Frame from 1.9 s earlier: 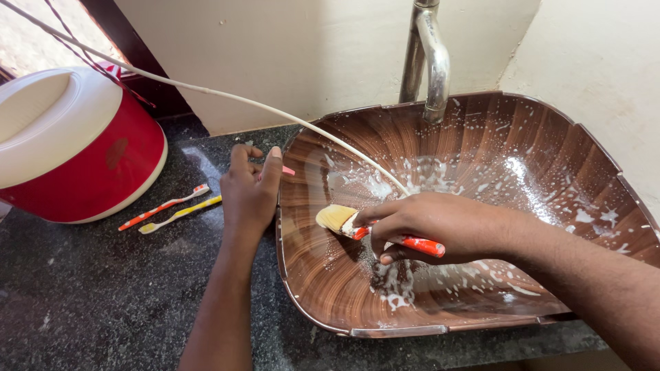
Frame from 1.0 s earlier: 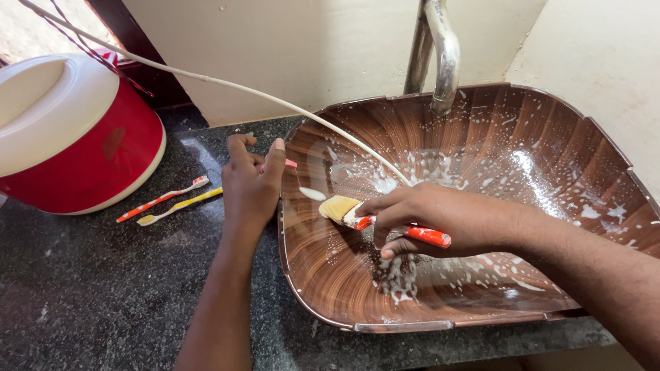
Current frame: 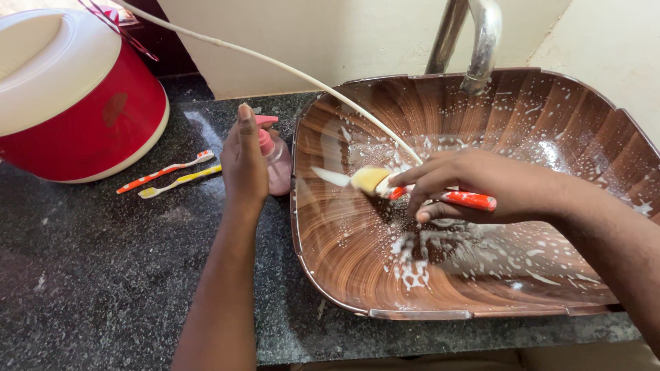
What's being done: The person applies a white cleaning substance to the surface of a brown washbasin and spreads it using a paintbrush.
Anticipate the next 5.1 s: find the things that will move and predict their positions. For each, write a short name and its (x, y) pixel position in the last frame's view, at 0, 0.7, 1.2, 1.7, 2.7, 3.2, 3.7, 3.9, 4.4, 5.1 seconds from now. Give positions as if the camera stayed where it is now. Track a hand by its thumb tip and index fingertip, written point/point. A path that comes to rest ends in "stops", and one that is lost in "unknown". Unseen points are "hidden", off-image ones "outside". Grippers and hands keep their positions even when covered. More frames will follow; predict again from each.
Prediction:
orange-handled paintbrush: (402, 192) (394, 181) (414, 160) (391, 163) (381, 193) (377, 175) (376, 182) (388, 160) (392, 170) (378, 209)
left hand: (240, 111)/(270, 126) (247, 113)/(277, 124) (251, 111)/(281, 128) (251, 110)/(281, 125) (266, 118)/(253, 100) (247, 114)/(257, 102) (246, 112)/(259, 104) (252, 112)/(261, 109) (251, 111)/(270, 120) (246, 112)/(266, 123)
right hand: (424, 215)/(406, 213) (409, 209)/(399, 204) (416, 171)/(420, 155) (401, 164)/(396, 168) (394, 197)/(393, 199) (388, 181)/(384, 180) (394, 176)/(384, 177) (399, 168)/(395, 168) (397, 180)/(398, 185) (392, 198)/(386, 200)

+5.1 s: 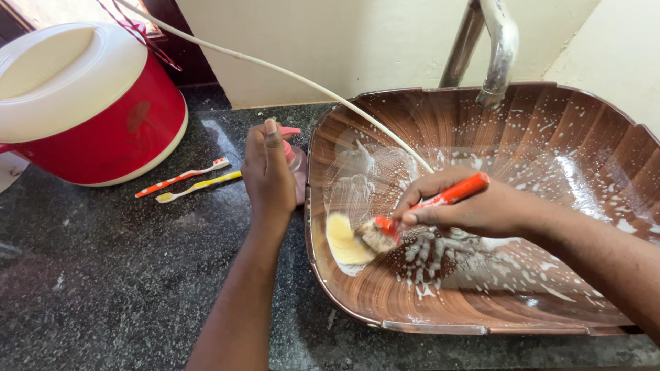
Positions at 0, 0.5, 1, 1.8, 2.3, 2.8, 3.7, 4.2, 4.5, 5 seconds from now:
orange-handled paintbrush: (395, 222) (392, 215) (397, 181) (397, 196) (398, 192) (406, 181) (403, 208) (403, 200) (403, 186) (402, 169)
left hand: (269, 125)/(287, 136) (275, 125)/(296, 142) (287, 134)/(284, 118) (311, 139)/(284, 110) (311, 139)/(282, 108) (313, 142)/(286, 106) (311, 142)/(288, 110) (311, 140)/(287, 109) (312, 143)/(287, 113) (279, 126)/(289, 133)
right hand: (409, 211)/(403, 213) (406, 200)/(405, 212) (408, 185)/(406, 182) (407, 188)/(410, 194) (404, 183)/(407, 196) (410, 177)/(413, 190) (407, 187)/(413, 204) (414, 178)/(408, 192) (414, 174)/(410, 188) (412, 163)/(404, 173)

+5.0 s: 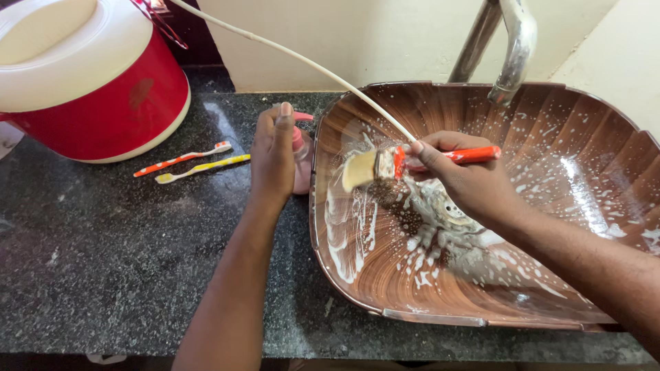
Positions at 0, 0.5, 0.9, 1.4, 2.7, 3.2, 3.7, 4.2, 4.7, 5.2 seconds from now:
orange-handled paintbrush: (406, 161) (399, 158) (392, 189) (412, 211) (397, 185) (394, 194) (397, 217) (395, 159) (407, 229) (396, 175)
left hand: (285, 111)/(294, 119) (287, 113)/(306, 129) (280, 111)/(305, 125) (286, 111)/(297, 121) (300, 115)/(275, 96) (301, 122)/(279, 95) (312, 125)/(290, 100) (328, 159)/(301, 86) (337, 160)/(306, 92) (332, 155)/(306, 91)
right hand: (417, 155)/(408, 165) (408, 161)/(401, 171) (411, 187)/(400, 192) (421, 205)/(416, 210) (404, 197)/(401, 196) (407, 204)/(400, 205) (412, 213)/(400, 214) (408, 184)/(397, 184) (425, 218)/(409, 222) (405, 183)/(405, 189)

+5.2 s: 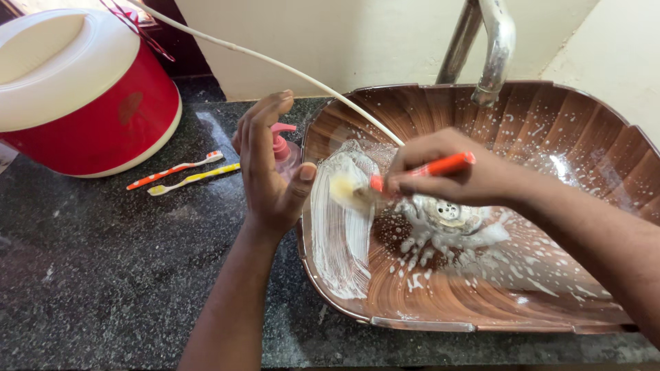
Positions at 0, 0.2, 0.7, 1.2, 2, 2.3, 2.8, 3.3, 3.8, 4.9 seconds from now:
orange-handled paintbrush: (384, 181) (383, 175) (407, 242) (420, 226) (433, 200) (428, 178) (405, 204) (438, 221) (425, 224) (420, 195)
thin white hose: (280, 66) (280, 66) (280, 66) (287, 64) (207, 8) (184, 27) outside (308, 15) (298, 41) (290, 61)
left hand: (313, 166)/(287, 102) (314, 167)/(289, 103) (350, 152)/(341, 99) (386, 128)/(386, 129) outside outside outside (343, 24)/(335, 23) (381, 92)/(381, 96) (403, 106)/(395, 75)
right hand: (393, 189)/(394, 195) (397, 187)/(396, 197) (420, 232)/(414, 233) (437, 235)/(425, 229) (439, 205)/(438, 198) (435, 187)/(429, 185) (410, 197)/(404, 199) (442, 219)/(431, 220) (428, 224)/(421, 227) (416, 208)/(414, 206)

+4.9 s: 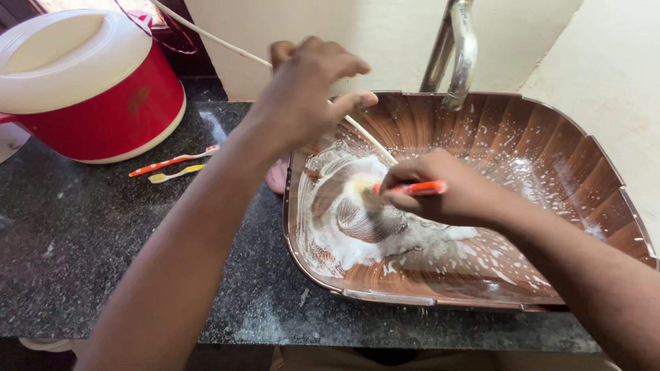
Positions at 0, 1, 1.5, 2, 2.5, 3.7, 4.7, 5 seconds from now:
orange-handled paintbrush: (387, 190) (371, 181) (341, 199) (344, 175) (333, 148) (362, 163) (374, 227) (352, 216)
left hand: (369, 107)/(364, 81) (340, 112)/(336, 110) (324, 113)/(333, 117) (244, 91)/(261, 106) (264, 105)/(274, 104) (237, 115)/(269, 117) (246, 112)/(275, 119) (246, 111)/(276, 119)
right hand: (381, 201)/(382, 200) (362, 195)/(363, 190) (348, 203)/(346, 203) (340, 189)/(336, 185) (333, 171)/(329, 161) (367, 171)/(373, 175) (385, 228)/(374, 235) (365, 221)/(360, 231)

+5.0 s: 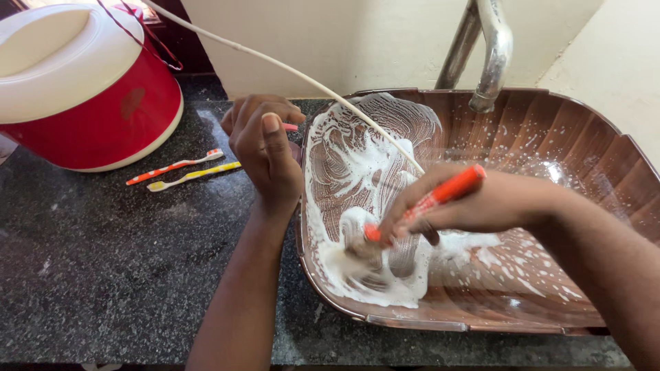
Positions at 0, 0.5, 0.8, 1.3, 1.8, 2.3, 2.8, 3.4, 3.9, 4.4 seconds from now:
orange-handled paintbrush: (384, 228) (385, 248) (381, 238) (363, 176) (398, 259) (407, 155) (478, 234) (610, 242) (434, 267) (581, 175)
left hand: (269, 117)/(297, 123) (257, 117)/(292, 123) (247, 116)/(285, 123) (256, 120)/(294, 124) (253, 119)/(291, 123) (276, 123)/(302, 132) (301, 126)/(312, 135) (310, 126)/(317, 138) (305, 126)/(314, 135) (313, 124)/(319, 135)
right hand: (400, 234)/(391, 243) (394, 246)/(382, 250) (391, 237)/(379, 239) (371, 205)/(358, 191) (417, 269)/(400, 276) (413, 178)/(402, 166) (484, 242)/(491, 245) (570, 214)/(581, 227) (445, 267)/(444, 271) (577, 159)/(578, 169)

